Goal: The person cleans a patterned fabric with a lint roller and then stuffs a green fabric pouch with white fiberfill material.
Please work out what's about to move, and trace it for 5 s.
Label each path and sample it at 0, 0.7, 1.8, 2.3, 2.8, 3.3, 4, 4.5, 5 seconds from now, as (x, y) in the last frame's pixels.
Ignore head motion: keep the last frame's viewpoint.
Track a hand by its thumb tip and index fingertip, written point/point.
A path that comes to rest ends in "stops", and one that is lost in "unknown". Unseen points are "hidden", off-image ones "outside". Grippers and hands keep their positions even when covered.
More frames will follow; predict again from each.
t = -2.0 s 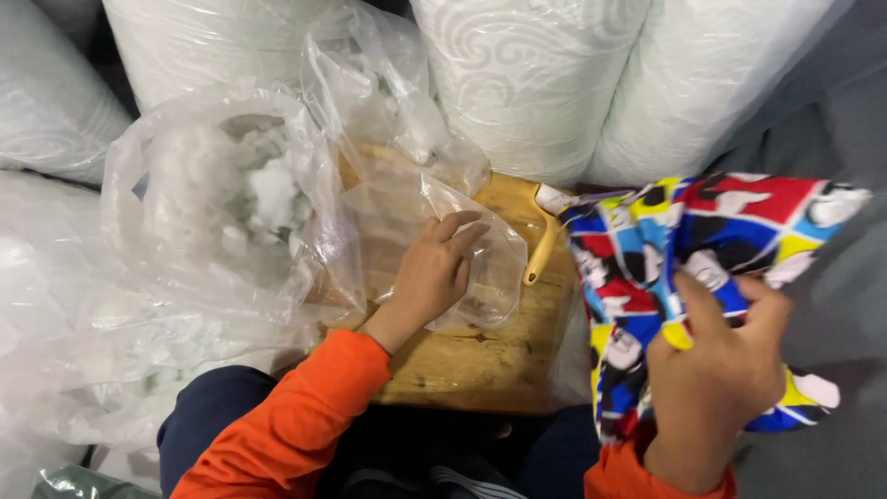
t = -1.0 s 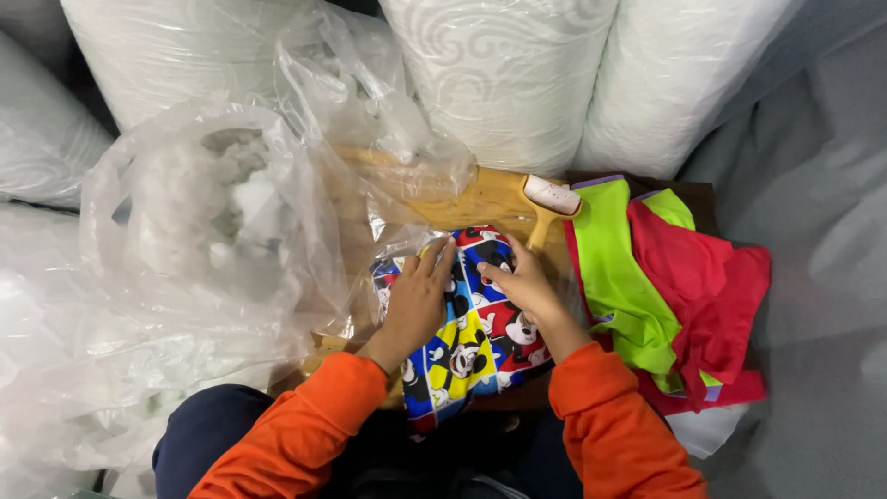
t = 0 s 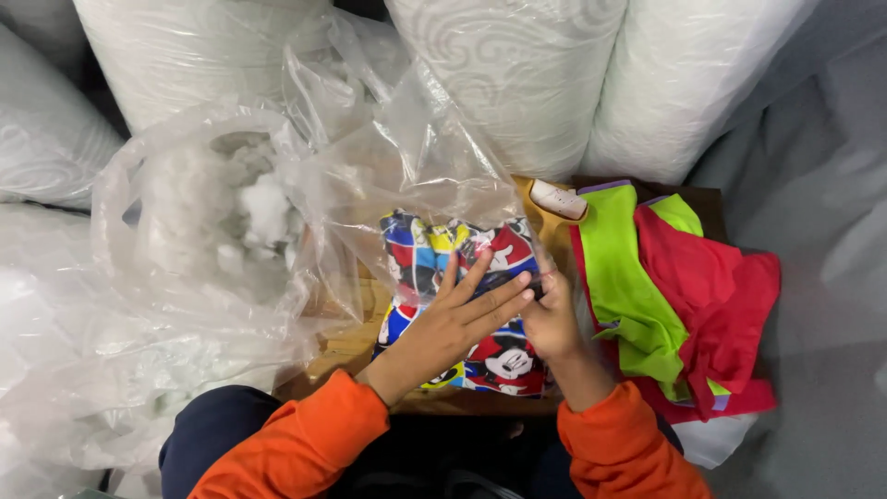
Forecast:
Mickey Mouse patterned cushion: (460, 302) (484, 300) (470, 314) (463, 321) (459, 314) (484, 292) (495, 296) (485, 277) (495, 255)
clear plastic packaging bag: (423, 194) (456, 187) (435, 216) (425, 222) (432, 227) (493, 204) (483, 215) (461, 214) (468, 211)
left hand: (492, 313)/(535, 296) (481, 296)/(452, 252) (451, 277)/(430, 270) (480, 293)/(489, 277) (504, 312)/(511, 312) (438, 247)/(401, 229) (459, 284)/(475, 299) (447, 290)/(448, 285) (446, 294)/(444, 292)
right hand: (489, 280)/(515, 223) (535, 265)/(562, 199) (504, 282)/(511, 275) (458, 318)/(482, 262) (450, 318)/(442, 306) (510, 278)/(501, 241) (483, 287)/(476, 261) (450, 293)/(454, 247) (492, 222)/(489, 204)

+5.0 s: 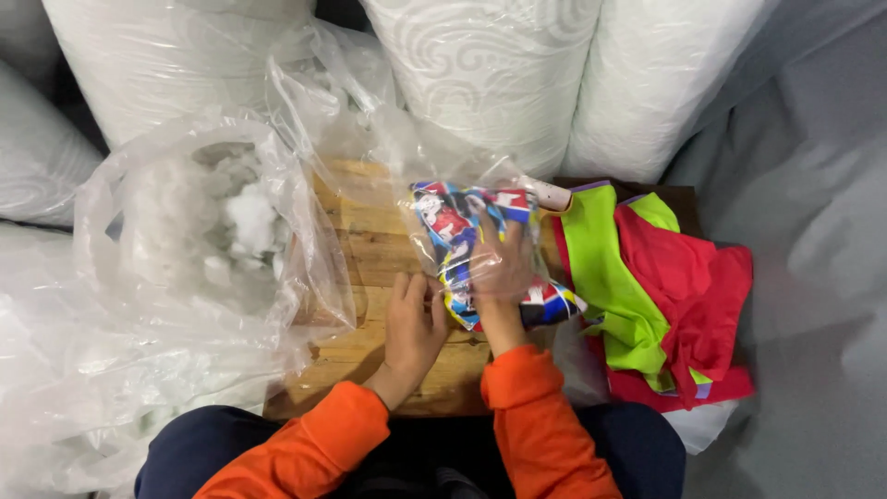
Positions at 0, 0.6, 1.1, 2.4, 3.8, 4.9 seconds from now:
Mickey Mouse patterned cushion: (485, 256) (430, 294) (413, 286) (449, 293) (448, 255) (419, 252)
clear plastic packaging bag: (457, 215) (401, 231) (393, 245) (454, 268) (445, 254) (422, 268)
left hand: (438, 296)/(436, 294) (466, 302)/(473, 296) (497, 324)/(485, 336) (467, 333)/(465, 333) (455, 348)/(482, 319) (474, 297)/(471, 244)
right hand: (481, 225)/(477, 207) (414, 301)/(427, 269) (407, 306)/(413, 270) (393, 285)/(463, 223) (424, 241)/(444, 211) (378, 265)/(404, 215)

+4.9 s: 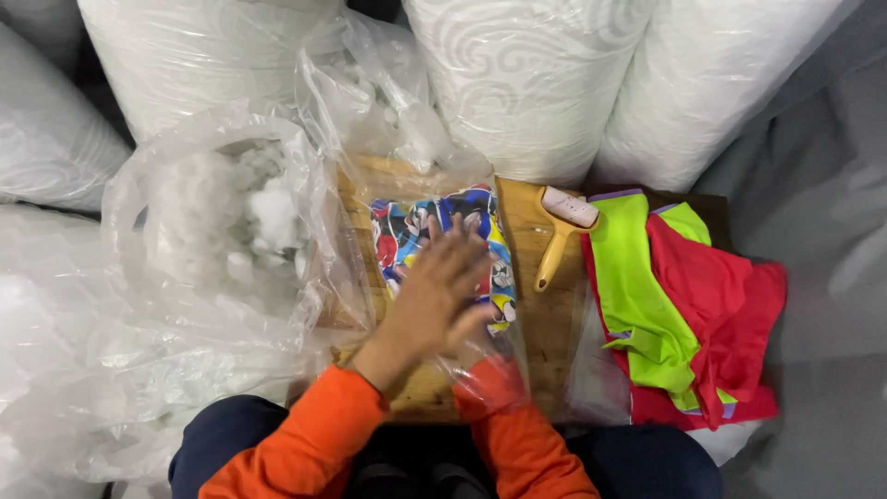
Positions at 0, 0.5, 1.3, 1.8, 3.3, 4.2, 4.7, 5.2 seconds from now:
Mickey Mouse patterned cushion: (443, 261) (442, 275) (448, 271) (446, 278) (448, 240) (508, 260) (505, 274) (484, 261)
clear plastic packaging bag: (446, 277) (447, 289) (454, 285) (451, 289) (445, 254) (510, 270) (499, 284) (487, 278)
left hand: (504, 314)/(501, 257) (463, 286)/(436, 236) (496, 336)/(491, 276) (497, 356)/(487, 287) (377, 309)/(389, 288) (508, 345)/(502, 349) (452, 360)/(482, 347) (501, 329)/(503, 285)
right hand: (398, 269)/(427, 219) (421, 361)/(448, 322) (536, 410)/(539, 400) (519, 390)/(514, 323) (494, 328)/(503, 317) (516, 339)/(535, 327) (572, 349)/(573, 341) (566, 352)/(572, 356)

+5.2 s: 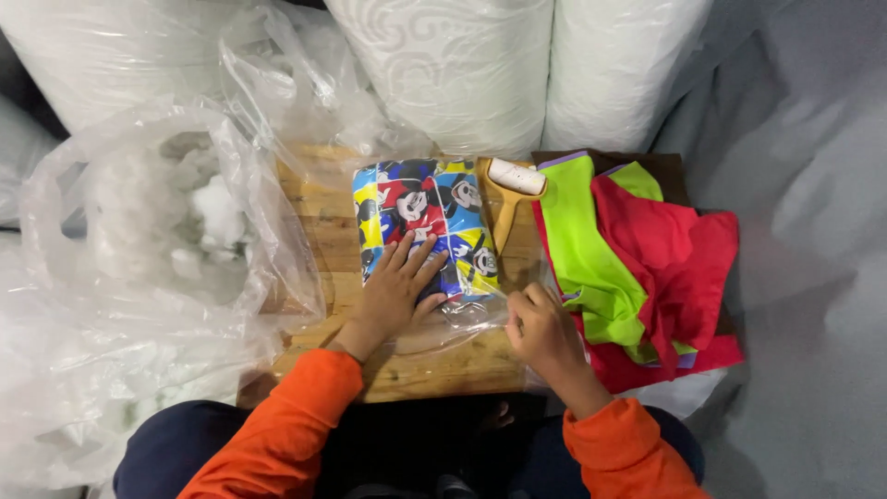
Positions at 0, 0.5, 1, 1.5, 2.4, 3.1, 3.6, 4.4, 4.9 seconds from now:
Mickey Mouse patterned cushion: (425, 233) (441, 232) (422, 245) (424, 243) (423, 240) (423, 241) (412, 254) (412, 259) (409, 252)
clear plastic packaging bag: (430, 249) (444, 256) (423, 258) (427, 261) (427, 261) (423, 255) (414, 267) stops
left hand: (447, 298)/(447, 256) (427, 196)/(411, 156) (425, 217)/(413, 181) (426, 217)/(412, 187) (422, 258)/(418, 225) (295, 236)/(319, 214) (410, 297)/(391, 241) (409, 329)/(386, 241) (408, 332)/(390, 237)
right hand: (516, 316)/(520, 319) (473, 204)/(466, 189) (429, 214)/(425, 183) (431, 215)/(427, 189) (452, 277)/(467, 247) (372, 338)/(363, 315) (394, 239)/(400, 204) (394, 273)/(412, 230) (403, 293)/(429, 245)

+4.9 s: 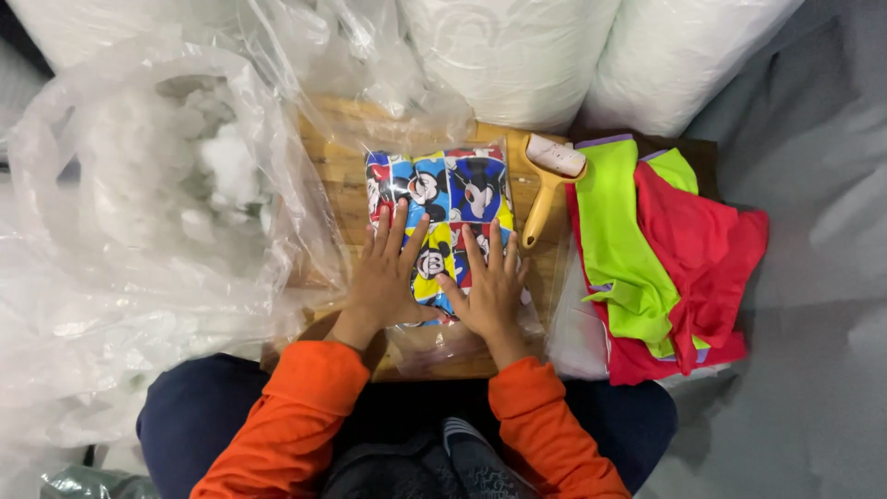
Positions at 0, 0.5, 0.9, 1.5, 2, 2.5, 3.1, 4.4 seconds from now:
red cloth: (700, 249) (700, 249) (700, 249) (700, 249) (826, 276) (690, 266) stops
yellow cloth: hidden hidden hidden hidden (691, 249) (667, 229) (703, 182) (525, 201)
left hand: (441, 319)/(428, 220) (466, 345)/(481, 280) (468, 347)/(484, 283) (475, 339)/(493, 282) (465, 292)/(467, 271) (450, 275)/(448, 252) (472, 321)/(475, 270) (466, 340)/(481, 299)
right hand: (437, 279)/(466, 230) (491, 234)/(497, 198) (503, 231)/(498, 210) (835, 280)/(839, 274) outside (671, 233)/(659, 201) (731, 184)/(740, 188) (598, 157)/(596, 169)

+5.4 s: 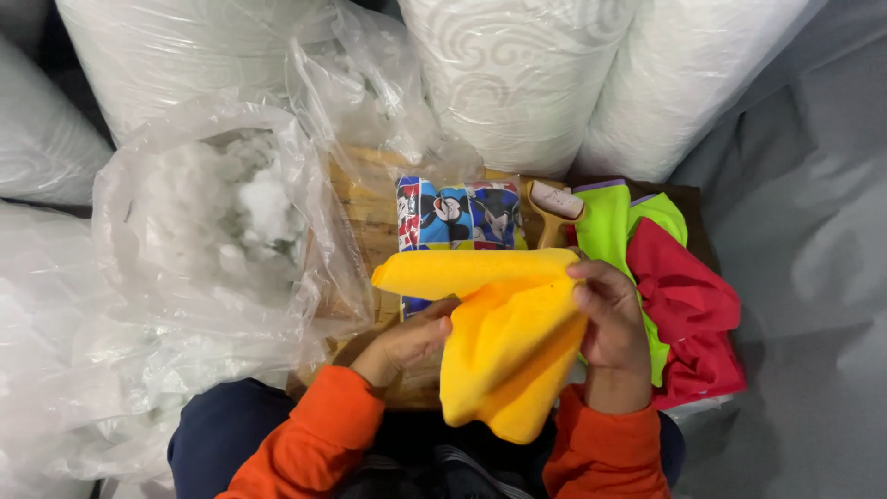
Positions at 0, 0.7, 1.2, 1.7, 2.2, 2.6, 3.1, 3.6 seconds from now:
yellow cloth: (502, 326) (495, 335) (473, 263) (523, 230) (463, 225) (409, 257) (431, 262) (491, 266)
left hand: (455, 305)/(489, 291) (432, 284)/(395, 226) (449, 313)/(428, 262) (475, 325)/(460, 276) (466, 311)/(431, 259) (466, 324)/(431, 297) (475, 343)/(432, 273) (479, 347)/(430, 265)
right hand: (573, 300)/(574, 281) (555, 287)/(556, 266) (440, 278)/(462, 236) (524, 222)/(540, 203) (462, 218)/(460, 196) (418, 251)/(403, 228) (449, 248)/(442, 220) (505, 267)/(507, 243)

